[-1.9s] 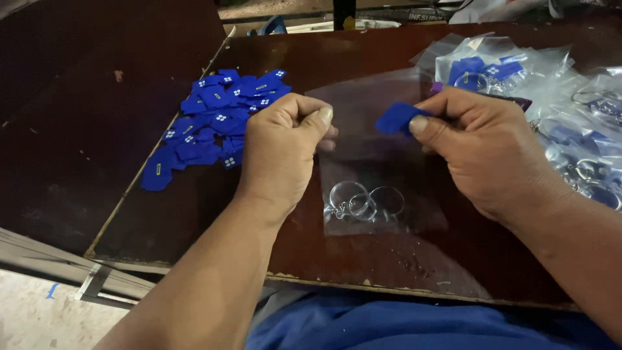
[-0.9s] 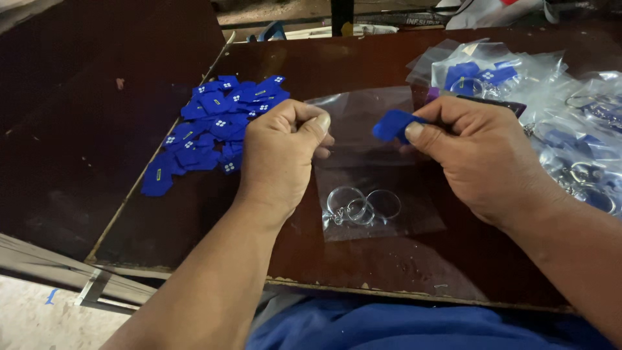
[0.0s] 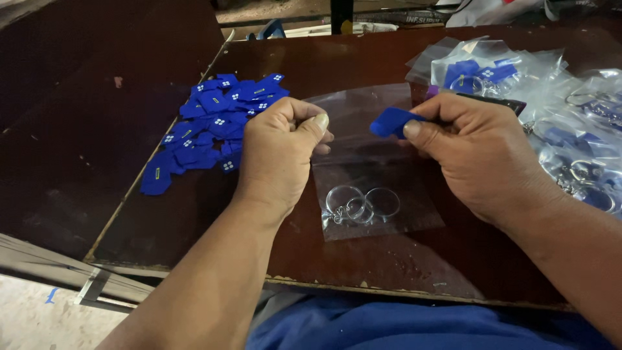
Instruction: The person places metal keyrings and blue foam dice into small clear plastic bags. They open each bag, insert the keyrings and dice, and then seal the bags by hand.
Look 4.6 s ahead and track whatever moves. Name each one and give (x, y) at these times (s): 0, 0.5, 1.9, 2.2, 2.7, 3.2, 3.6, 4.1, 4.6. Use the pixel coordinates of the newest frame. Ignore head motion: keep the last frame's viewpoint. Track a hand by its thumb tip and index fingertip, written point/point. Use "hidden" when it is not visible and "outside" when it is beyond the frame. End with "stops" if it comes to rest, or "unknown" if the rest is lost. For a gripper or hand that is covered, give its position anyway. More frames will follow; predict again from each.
clear plastic bag with keyrings: (372, 161) (371, 167) (374, 170) (374, 168) (372, 168) (372, 167) (373, 167) (371, 162) (367, 121)
small blue foam dice pieces: (395, 122) (426, 30) (370, 80) (373, 82) (369, 80) (361, 103) (361, 101) (364, 93) (369, 29)
left hand: (326, 118)/(327, 121) (327, 121)/(328, 125) (334, 118)/(336, 128) (328, 114)/(331, 125) (327, 114)/(329, 114) (329, 113)/(330, 115) (329, 114)/(332, 119) (329, 111)/(330, 115) (345, 136)/(339, 132)
right hand: (406, 127)/(399, 131) (437, 39)/(440, 38) (384, 82)/(382, 86) (386, 86)/(384, 96) (382, 85)/(374, 79) (383, 89)/(374, 50) (377, 104)/(362, 91) (383, 102)/(368, 82) (397, 33)/(399, 31)

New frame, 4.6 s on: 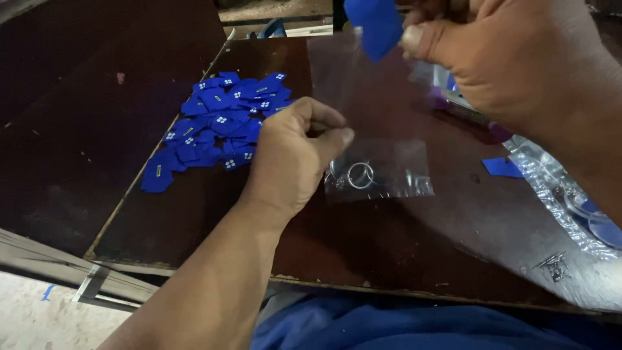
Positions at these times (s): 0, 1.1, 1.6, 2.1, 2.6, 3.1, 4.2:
clear plastic bag with keyrings: (371, 119) (375, 149) (372, 154) (374, 140) (377, 124) (380, 89) (377, 107)
small blue foam dice pieces: (375, 25) (359, 68) (357, 115) stops
left hand: (348, 133)/(343, 130) (353, 121)/(353, 129) (346, 112)/(346, 135) (348, 144)/(352, 122) (355, 142)/(355, 141) (336, 150)/(348, 132) (366, 129)/(355, 115)
right hand: (403, 30)/(405, 28) (392, 79)/(370, 54) (378, 92)/(367, 87) (386, 57)/(375, 61) (391, 22)/(393, 44) outside/(412, 32) (424, 95)/(414, 86)

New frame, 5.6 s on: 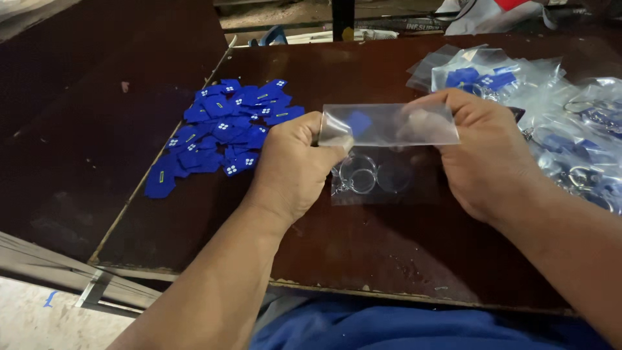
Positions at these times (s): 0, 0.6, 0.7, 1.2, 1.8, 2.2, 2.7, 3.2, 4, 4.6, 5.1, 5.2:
clear plastic bag with keyrings: (384, 151) (382, 150) (384, 145) (383, 159) (386, 154) (386, 151) (375, 88) (387, 102) (336, 131) (346, 137) (356, 137) (357, 137)
small blue foam dice pieces: (357, 122) (357, 122) (357, 122) (357, 122) (357, 122) (357, 122) (357, 122) (357, 122) (350, 123) (377, 120) (405, 116) (408, 118)
left hand: (350, 142)/(355, 141) (347, 128)/(350, 137) (337, 127)/(324, 92) (187, 143)/(188, 130) (177, 151)/(181, 146) (184, 137)/(181, 129) (371, 139)/(338, 87) (383, 162)/(381, 134) (300, 124)/(303, 115) (307, 119)/(322, 121) (320, 112)/(326, 113) (321, 113)/(328, 112)
right hand: (402, 121)/(400, 120) (405, 124)/(404, 131) (414, 118)/(412, 119) (411, 123)/(405, 125) (415, 119)/(411, 117) (416, 118)/(413, 117) (424, 40)/(422, 57) (440, 25)/(443, 34) (378, 134)/(357, 124) (379, 144)/(382, 142) (410, 118)/(401, 104) (416, 113)/(402, 106)

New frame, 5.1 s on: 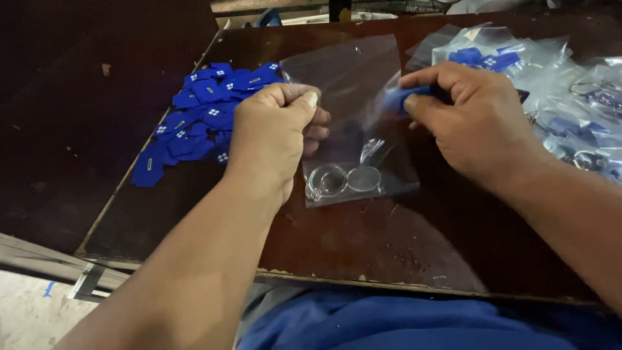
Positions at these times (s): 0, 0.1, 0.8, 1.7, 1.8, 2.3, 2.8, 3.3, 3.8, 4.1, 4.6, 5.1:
clear plastic bag with keyrings: (352, 122) (353, 121) (372, 137) (381, 162) (380, 163) (380, 164) (382, 160) (382, 162) (381, 112) (389, 93) (385, 84) (373, 80)
small blue foam dice pieces: (403, 98) (406, 100) (417, 92) (410, 38) (403, 57) (397, 81) (405, 66) (394, 102) (395, 60) (386, 46) (372, 53) (359, 76)
left hand: (313, 95)/(321, 96) (315, 96)/(322, 96) (341, 97)/(344, 104) (362, 113)/(365, 131) (363, 112)/(367, 130) (353, 110)/(361, 126) (350, 105)/(358, 124) (357, 111)/(365, 118) (362, 123)/(335, 80) (363, 145)/(357, 99) (362, 141)/(340, 78) (357, 133)/(356, 125)
right hand: (409, 101)/(399, 86) (415, 95)/(400, 88) (423, 92)/(426, 83) (430, 17)/(444, 29) (417, 38)/(436, 46) (415, 63)/(419, 81) (430, 53)/(425, 60) (407, 57)/(393, 98) (424, 36)/(418, 36) (415, 3)/(423, 16) outside/(420, 12) (459, 44)/(439, 11)

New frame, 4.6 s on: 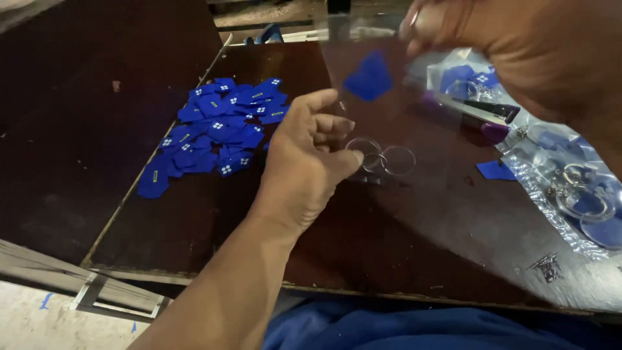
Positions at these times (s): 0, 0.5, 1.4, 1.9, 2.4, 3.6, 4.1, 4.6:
clear plastic bag with keyrings: (381, 102) (370, 98) (374, 119) (377, 145) (377, 143) (399, 157) (481, 142) (383, 127)
small blue foam dice pieces: (368, 77) (356, 96) (351, 149) (346, 178) (355, 172) (369, 162) (451, 140) (382, 174)
left hand: (360, 155)/(339, 96) (356, 147)/(354, 140) (349, 136)/(354, 136) (352, 134)/(341, 155) (339, 125)/(339, 112) (186, 164)/(208, 166) (191, 162)/(207, 165) (219, 143)/(220, 126)
right hand: (414, 23)/(412, 38) (448, 68)/(430, 36) (408, 128)/(401, 116) (408, 128)/(396, 127) (408, 133)/(399, 130) (433, 123)/(428, 111) (477, 95)/(478, 112) (416, 93)/(405, 107)

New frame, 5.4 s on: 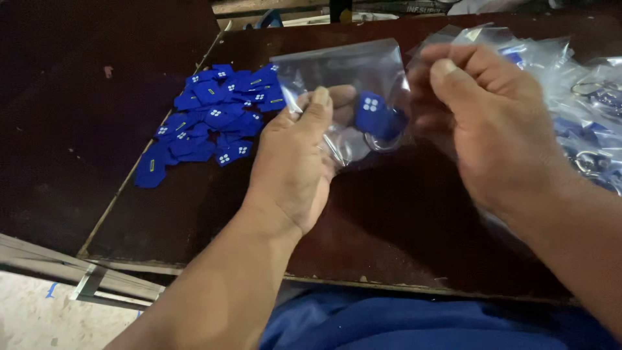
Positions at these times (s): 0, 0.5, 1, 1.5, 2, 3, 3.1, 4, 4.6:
clear plastic bag with keyrings: (345, 105) (352, 117) (403, 92) (414, 139) (412, 134) (413, 133) (413, 133) (412, 134) (396, 148)
small blue foam dice pieces: (377, 117) (378, 121) (387, 141) (395, 158) (392, 159) (393, 156) (393, 157) (395, 163) (392, 188)
long blue foam piece with yellow label: (283, 127) (283, 127) (283, 127) (283, 127) (286, 125) (269, 117) (267, 124) (317, 95) (373, 116)
left hand: (326, 92)/(350, 90) (344, 108)/(351, 96) (420, 186)/(403, 80) (192, 140)/(201, 113) (288, 122)/(268, 124) (258, 121)/(258, 123) (262, 124)/(257, 122) (299, 99)/(305, 100) (360, 120)/(370, 110)
right hand: (438, 69)/(421, 60) (406, 115)/(398, 107) (399, 124)/(395, 57) (429, 96)/(427, 92) (426, 110)/(422, 96) (432, 107)/(423, 97) (432, 107)/(424, 94) (431, 103)/(426, 92) (399, 115)/(386, 115)

